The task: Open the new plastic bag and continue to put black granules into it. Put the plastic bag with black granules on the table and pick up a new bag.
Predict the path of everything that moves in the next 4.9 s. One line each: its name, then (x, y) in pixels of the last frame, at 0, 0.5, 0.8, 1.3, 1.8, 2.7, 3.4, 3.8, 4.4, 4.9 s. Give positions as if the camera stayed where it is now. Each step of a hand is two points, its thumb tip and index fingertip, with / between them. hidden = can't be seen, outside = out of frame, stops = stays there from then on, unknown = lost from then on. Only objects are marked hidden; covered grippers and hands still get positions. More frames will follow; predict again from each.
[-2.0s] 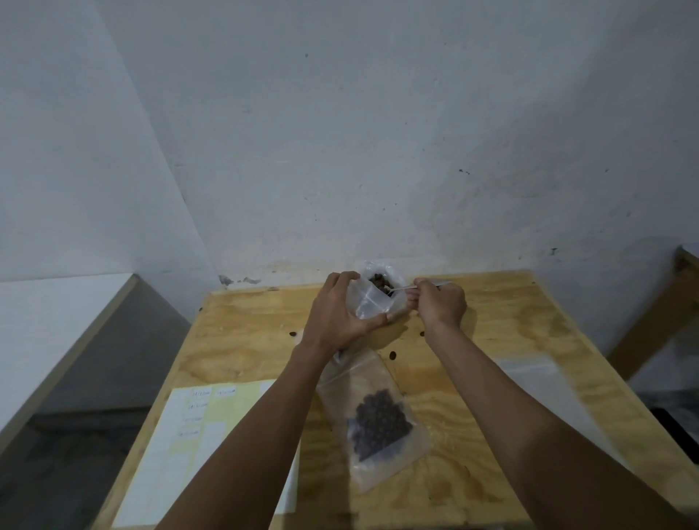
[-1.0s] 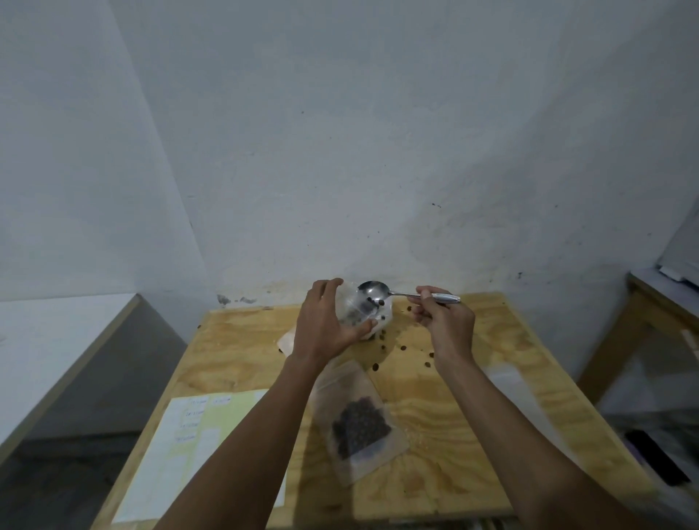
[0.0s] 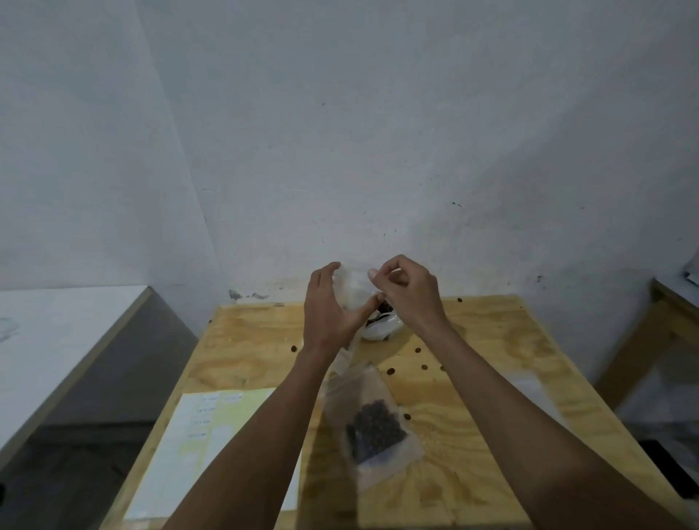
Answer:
translucent zip bag: (351, 315) (364, 323) (366, 329) (362, 332) (382, 400) (367, 429) stops
translucent zip bag: (535, 401) (535, 401) (535, 401) (535, 401) (535, 401) (535, 401) (516, 424) (520, 416) (458, 368) (373, 356)
left hand: (380, 295)/(339, 265) (358, 276)/(351, 275) (364, 273)/(358, 271) (345, 289)/(350, 282) (331, 349)/(352, 346) (376, 362)/(369, 355) (488, 397)/(484, 396) (488, 389)/(481, 376) (434, 339)/(449, 327) (375, 292)/(349, 298)
right hand: (371, 272)/(380, 279) (388, 271)/(379, 266) (373, 271)/(374, 265) (375, 284)/(370, 270) (385, 334)/(381, 327) (400, 362)/(405, 347) (527, 410)/(537, 393) (548, 396)/(561, 373) (500, 310)/(495, 319) (386, 315)/(391, 293)

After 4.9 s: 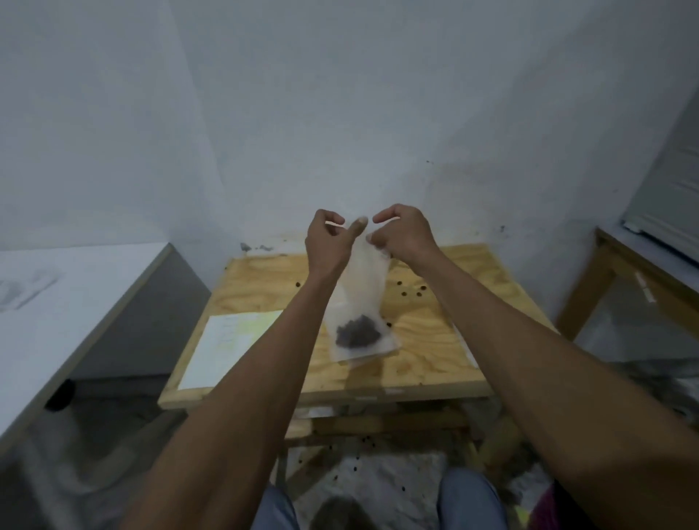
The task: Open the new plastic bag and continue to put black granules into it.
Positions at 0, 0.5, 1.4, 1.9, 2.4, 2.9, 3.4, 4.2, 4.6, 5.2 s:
translucent zip bag: (363, 275) (363, 263) (354, 265) (362, 265) (366, 251) (345, 244) (330, 273) (347, 265) stops
left hand: (362, 218)/(343, 224) (344, 243)/(343, 234) (339, 250)/(346, 238) (344, 257)/(351, 243) (357, 235)/(360, 223) (377, 246)/(339, 195) (361, 259)/(327, 232) (373, 266)/(343, 243) stops
right hand: (371, 238)/(375, 222) (363, 247)/(362, 233) (355, 246)/(348, 237) (369, 254)/(357, 242) (386, 228)/(374, 213) (369, 220)/(355, 207) (401, 248)/(401, 252) (389, 248)/(395, 241) (388, 248)/(399, 235) (392, 244)/(387, 238)

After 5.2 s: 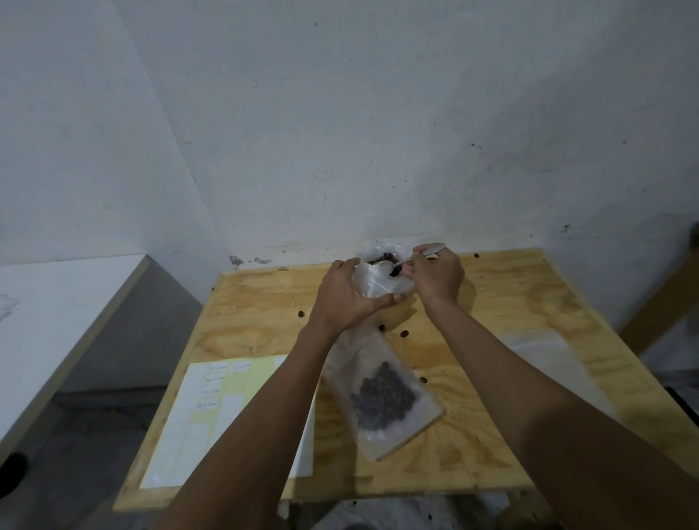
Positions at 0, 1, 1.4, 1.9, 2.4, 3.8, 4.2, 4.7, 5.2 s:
metal spoon: (408, 259) (418, 257) (424, 252) (430, 246) (419, 269) (433, 244) (421, 258) (419, 266) (425, 242)
translucent zip bag: (365, 296) (361, 295) (356, 285) (349, 279) (362, 289) (354, 280) (359, 287) (366, 286) (359, 284)
left hand: (399, 296)/(359, 261) (403, 299)/(360, 262) (396, 286)/(350, 244) (394, 286)/(355, 241) (400, 289)/(366, 252) (394, 282)/(351, 239) (396, 289)/(360, 249) (402, 288)/(366, 249) (396, 286)/(353, 241)
right hand: (421, 259)/(415, 252) (432, 261)/(426, 259) (436, 253)/(433, 250) (444, 251)/(444, 244) (424, 265)/(420, 263) (450, 248)/(448, 245) (427, 262)/(421, 253) (422, 264)/(421, 264) (442, 241)/(441, 241)

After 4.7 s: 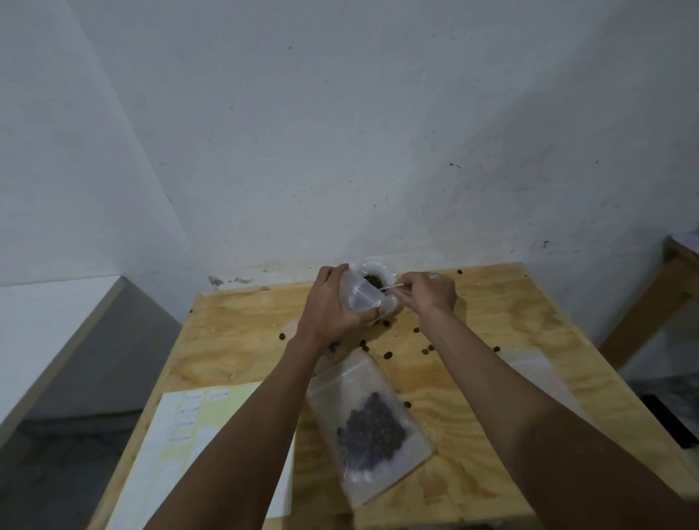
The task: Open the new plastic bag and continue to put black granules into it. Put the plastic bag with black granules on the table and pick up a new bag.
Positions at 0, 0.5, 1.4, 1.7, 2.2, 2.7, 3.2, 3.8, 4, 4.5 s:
metal spoon: (402, 284) (407, 261) (393, 289) (385, 295) stops
translucent zip bag: (348, 307) (340, 307) (316, 293) (318, 294) (317, 303) (344, 339) (336, 358) (339, 374) (356, 408) (359, 441)
left hand: (384, 308)/(348, 268) (378, 307)/(335, 261) (357, 280)/(308, 237) (358, 278)/(308, 236) (358, 265)/(303, 213) (308, 262)/(310, 237) (333, 264)/(325, 251) (309, 290)/(323, 282) (311, 333)/(328, 329) (324, 379)/(312, 352)
right hand: (405, 282)/(404, 282) (423, 260)/(422, 261) (413, 284)/(410, 286) (402, 261)/(431, 247) (363, 248)/(353, 244) (355, 252)/(350, 243) (344, 260)/(341, 250) (360, 283)/(352, 270) (361, 318)/(360, 311) (358, 354)/(356, 348)

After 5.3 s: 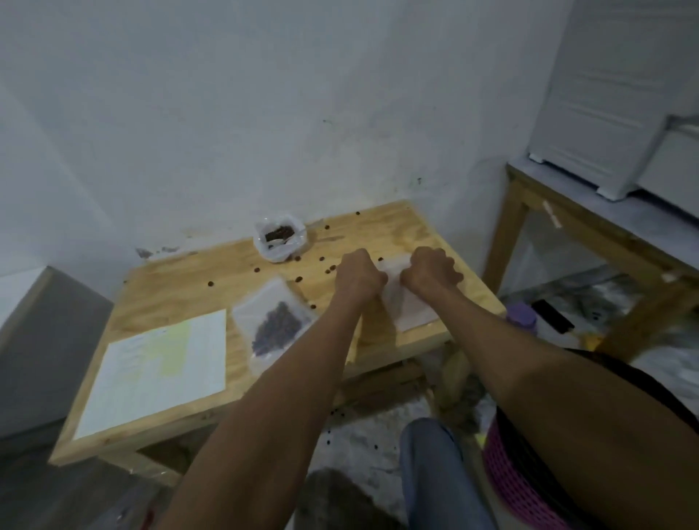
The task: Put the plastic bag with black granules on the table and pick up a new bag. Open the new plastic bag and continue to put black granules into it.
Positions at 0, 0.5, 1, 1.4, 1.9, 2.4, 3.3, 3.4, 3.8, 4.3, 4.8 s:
translucent zip bag: (410, 295) (406, 284) (362, 240) (275, 248) (248, 238) (254, 241) (252, 229) (259, 232) (260, 244) (244, 216) (230, 218)
left hand: (378, 274)/(368, 272) (379, 262)/(362, 265) (328, 226)/(331, 218) (249, 215)/(248, 207) (209, 215)/(194, 217) (220, 222)/(222, 218) (225, 225)/(232, 207) (233, 219)/(231, 202) (231, 224)/(236, 201) (249, 220)/(234, 186) (249, 207)/(194, 168)
right hand: (405, 273)/(415, 265) (406, 257)/(426, 235) (372, 175)/(372, 204) (274, 214)/(273, 210) (219, 227)/(222, 222) (230, 220)/(225, 209) (259, 215)/(240, 205) (256, 208)/(239, 198) (254, 218)/(240, 200) (262, 192)/(241, 170) (241, 190)/(220, 171)

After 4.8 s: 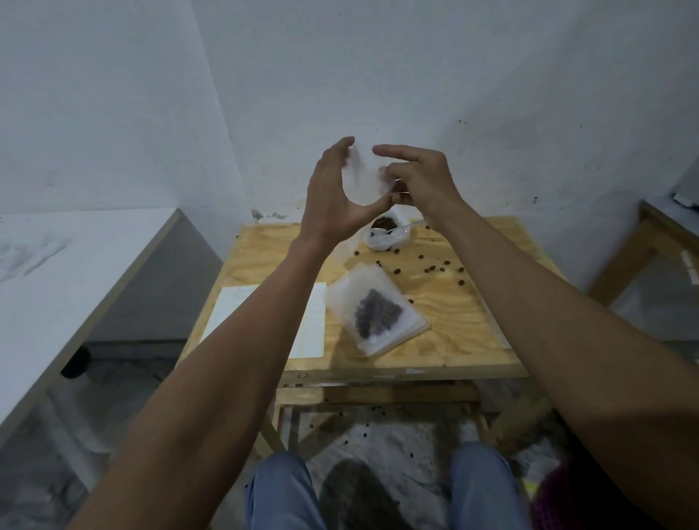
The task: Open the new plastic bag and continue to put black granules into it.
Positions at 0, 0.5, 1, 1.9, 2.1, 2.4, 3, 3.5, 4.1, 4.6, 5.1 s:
metal spoon: (398, 228) (407, 227) (408, 225) (411, 215) (410, 218) (412, 216) (404, 215) (417, 200) (418, 202) (415, 215) (419, 219)
translucent zip bag: (364, 199) (355, 239) (368, 238) (370, 240) (372, 241) (372, 238) (372, 239) (358, 233) (361, 228) (374, 234) (369, 237)
left hand: (394, 192)/(349, 146) (385, 227)/(352, 208) (397, 229)/(367, 217) (397, 233)/(367, 215) (398, 234)/(369, 215) (401, 232)/(369, 215) (401, 234)/(370, 216) (391, 236)/(356, 208) (392, 227)/(358, 201) (404, 231)/(377, 209) (398, 235)/(371, 211)
right hand: (390, 174)/(375, 153) (412, 224)/(417, 227) (413, 219)/(414, 224) (420, 210)/(412, 217) (415, 211)/(411, 219) (418, 212)/(414, 217) (409, 218)/(404, 218) (429, 204)/(425, 203) (430, 201)/(424, 200) (425, 217)/(417, 214) (429, 224)/(425, 221)

